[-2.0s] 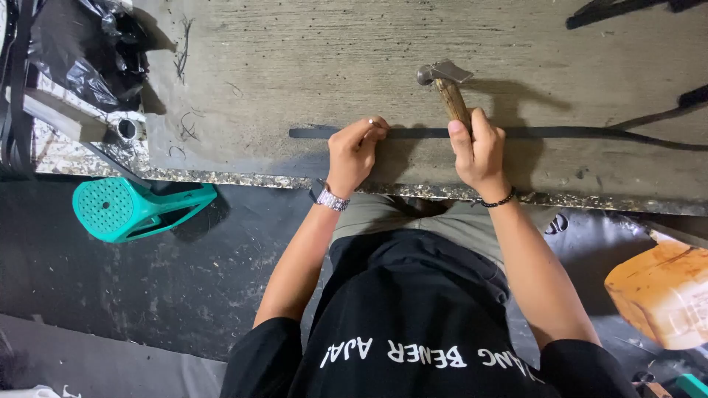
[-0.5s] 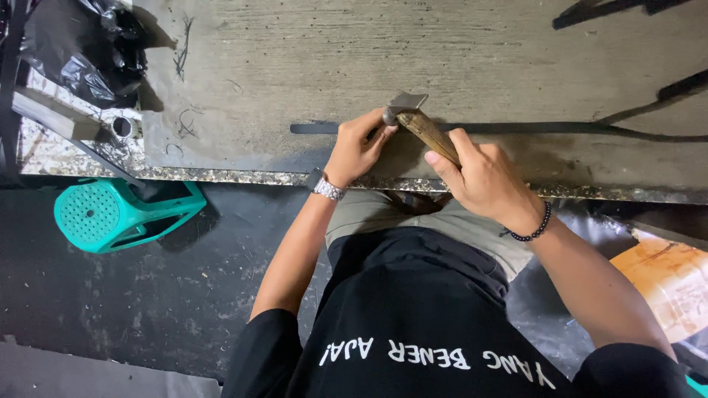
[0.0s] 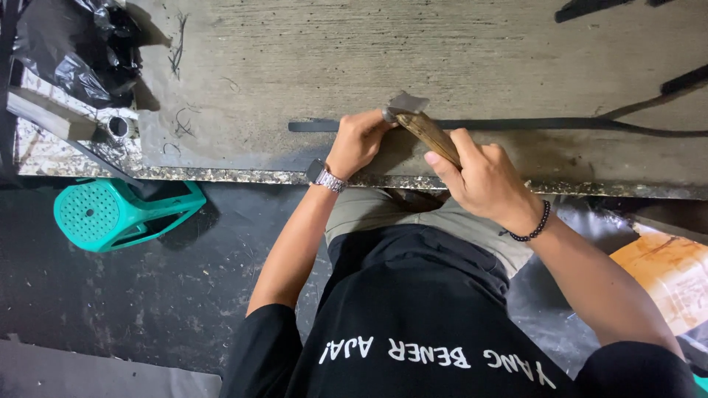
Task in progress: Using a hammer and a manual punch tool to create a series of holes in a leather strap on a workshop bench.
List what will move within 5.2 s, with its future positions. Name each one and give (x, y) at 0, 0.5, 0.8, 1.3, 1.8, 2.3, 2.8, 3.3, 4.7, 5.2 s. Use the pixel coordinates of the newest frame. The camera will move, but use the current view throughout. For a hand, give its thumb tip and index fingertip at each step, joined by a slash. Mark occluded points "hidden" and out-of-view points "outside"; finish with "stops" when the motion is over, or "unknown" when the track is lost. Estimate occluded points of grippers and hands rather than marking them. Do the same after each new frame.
wooden-handled hammer: (421, 125) (433, 130) (460, 90) (453, 83) (489, 61) (487, 61) (485, 66) (487, 147) (466, 81) (466, 82)
thin metal hole punch: (392, 119) (396, 118) (392, 115) (351, 98) (386, 106) (389, 105) (400, 114) (404, 117) (403, 107) (404, 107)
left hand: (388, 118)/(399, 121) (389, 122)/(397, 118) (393, 118)/(397, 117) (348, 93)/(358, 97) (394, 107)/(400, 108) (397, 108)/(402, 114) (401, 114)/(407, 119) (398, 119)/(406, 120) (413, 113)/(417, 119) (410, 111)/(415, 118)
right hand: (428, 157)/(446, 152) (441, 161)/(462, 169) (454, 122)/(460, 140) (451, 114)/(455, 129) (483, 91)/(479, 111) (482, 93)/(479, 111) (482, 99)/(481, 117) (474, 181)/(482, 171) (467, 109)/(479, 119) (466, 110)/(478, 119)

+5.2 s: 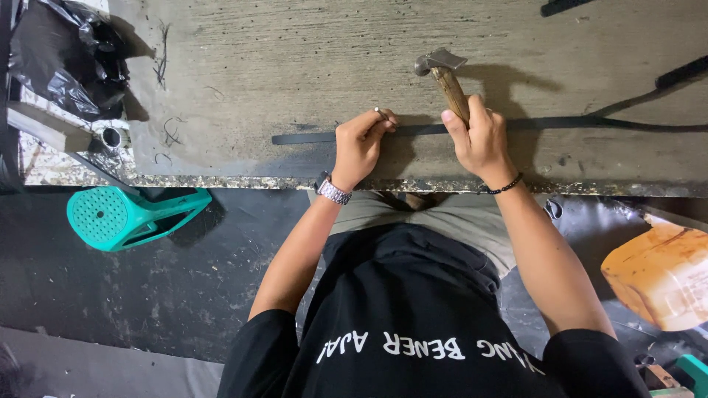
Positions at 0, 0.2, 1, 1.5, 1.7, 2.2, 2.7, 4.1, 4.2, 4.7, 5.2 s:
wooden-handled hammer: (448, 84) (448, 84) (448, 84) (448, 84) (449, 84) (449, 83) (466, 118) (470, 79) stops
thin metal hole punch: (383, 114) (383, 115) (383, 112) (385, 115) (385, 117) (397, 124) (399, 123) (374, 104) (394, 111) (399, 112) (401, 114)
left hand: (389, 118)/(394, 125) (388, 117)/(394, 123) (387, 116)/(395, 121) (387, 118)/(395, 123) (386, 120)/(394, 127) (391, 122)/(400, 129) (391, 125)/(402, 126) (378, 106)/(383, 112) (402, 112)/(404, 118) (404, 119)/(408, 124) (406, 120)/(409, 127)
right hand: (449, 113)/(463, 122) (449, 114)/(462, 121) (448, 114)/(462, 120) (446, 113)/(463, 121) (448, 113)/(463, 121) (447, 114)/(463, 120) (465, 152)/(471, 152) (469, 107)/(481, 121) (466, 108)/(479, 120) stops

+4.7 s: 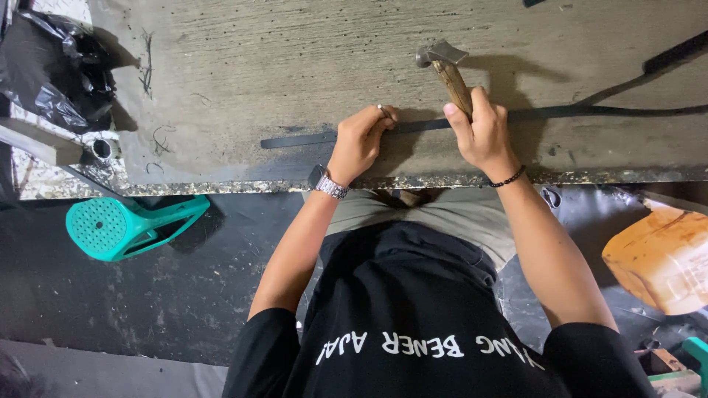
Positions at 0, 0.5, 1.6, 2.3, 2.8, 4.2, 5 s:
wooden-handled hammer: (450, 75) (450, 75) (441, 136) (510, 85) (476, 73) (466, 78) (464, 76)
thin metal hole punch: (384, 111) (386, 112) (401, 119) (403, 121) (346, 102) (403, 110) (405, 112)
left hand: (390, 117)/(394, 122) (392, 117)/(395, 125) (392, 124)/(399, 130) (399, 125)/(402, 126) (346, 99)/(360, 109) (409, 115)/(408, 123) (410, 117)/(411, 122)
right hand: (450, 106)/(466, 114) (450, 107)/(466, 115) (448, 168)/(467, 169) (496, 123)/(489, 145) (472, 102)/(484, 116) (464, 108)/(481, 118) (463, 108)/(476, 110)

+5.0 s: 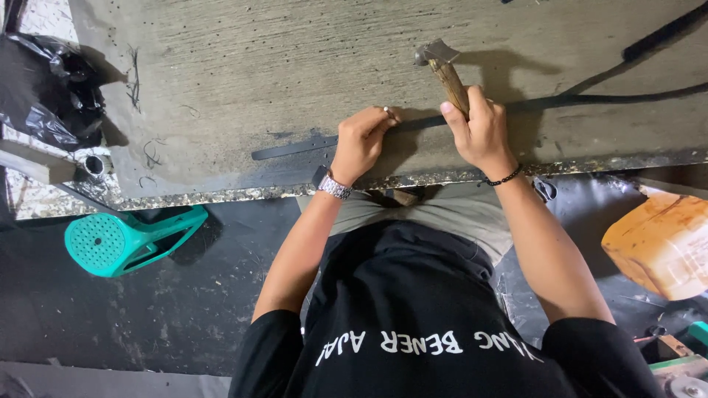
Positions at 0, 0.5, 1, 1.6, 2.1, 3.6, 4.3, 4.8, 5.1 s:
wooden-handled hammer: (446, 74) (445, 75) (449, 73) (435, 140) (455, 137) (462, 72) (460, 73) (461, 74) (488, 121)
thin metal hole punch: (389, 113) (389, 114) (392, 114) (399, 119) (403, 122) (397, 109) (400, 112) (417, 118) (418, 118)
left hand: (394, 117)/(396, 122) (395, 116)/(396, 125) (394, 117)/(397, 125) (393, 124)/(402, 129) (391, 124)/(402, 126) (407, 114)/(408, 120) (402, 116)/(410, 120) (405, 120)/(418, 123) (410, 123)/(419, 123)
right hand: (447, 105)/(460, 107) (447, 105)/(461, 109) (449, 105)/(464, 112) (439, 172)/(463, 174) (452, 171)/(473, 178) (460, 104)/(474, 113) (460, 104)/(471, 113) (460, 105)/(473, 115) (476, 144)/(485, 153)

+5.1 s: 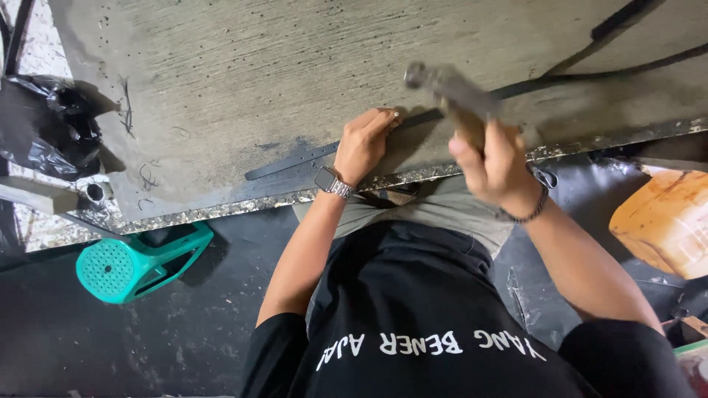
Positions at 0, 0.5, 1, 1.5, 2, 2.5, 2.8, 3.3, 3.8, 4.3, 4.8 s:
wooden-handled hammer: (460, 111) (529, 157) (464, 49) (454, 53) (448, 57) (447, 56) (448, 56) (440, 123) (482, 122) (451, 49) (461, 31)
thin metal hole punch: (396, 116) (398, 116) (391, 114) (391, 104) (394, 105) (395, 106) (399, 110) (404, 109) (412, 111) (278, 89) (324, 95)
left hand: (389, 121)/(397, 121) (389, 122)/(396, 124) (386, 121)/(393, 123) (394, 106)/(400, 110) (397, 110)/(399, 118) (396, 112)/(403, 118) (397, 115)/(404, 118) (404, 119)/(406, 123) (404, 115)/(411, 116) (283, 88)/(299, 92) (299, 95)/(301, 88)
right hand: (450, 134)/(462, 143) (440, 166)/(463, 166) (456, 82)/(465, 91) (450, 84)/(462, 93) (448, 87)/(459, 91) (445, 87)/(460, 95) (449, 87)/(457, 94) (448, 155)/(468, 151) (479, 159)/(492, 170) (445, 79)/(448, 100) (459, 52)/(471, 29)

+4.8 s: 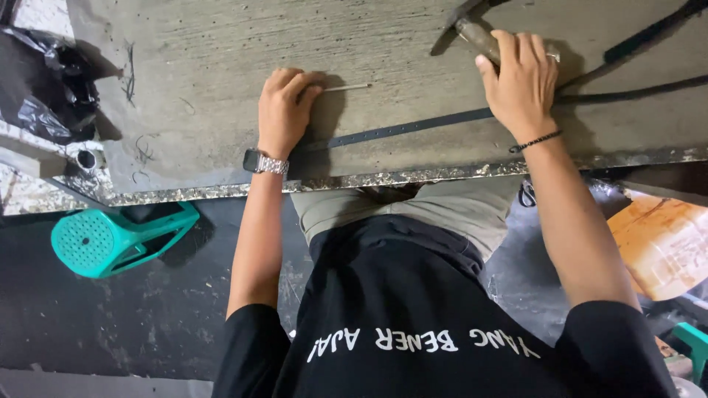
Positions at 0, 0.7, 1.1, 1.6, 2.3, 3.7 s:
long black leather strap: (418, 125) (399, 124) (404, 128) (412, 124) (407, 115) (396, 118)
left hand: (316, 83)/(319, 77) (284, 141)/(280, 138) (384, 138)/(381, 125) (345, 134)/(337, 137) (265, 125)/(257, 142) (254, 123)/(254, 135)
right hand: (480, 60)/(495, 38) (438, 124)/(440, 116) (442, 123)/(443, 121) (462, 111)/(457, 120) (455, 110)/(455, 116) (451, 112)/(456, 113)

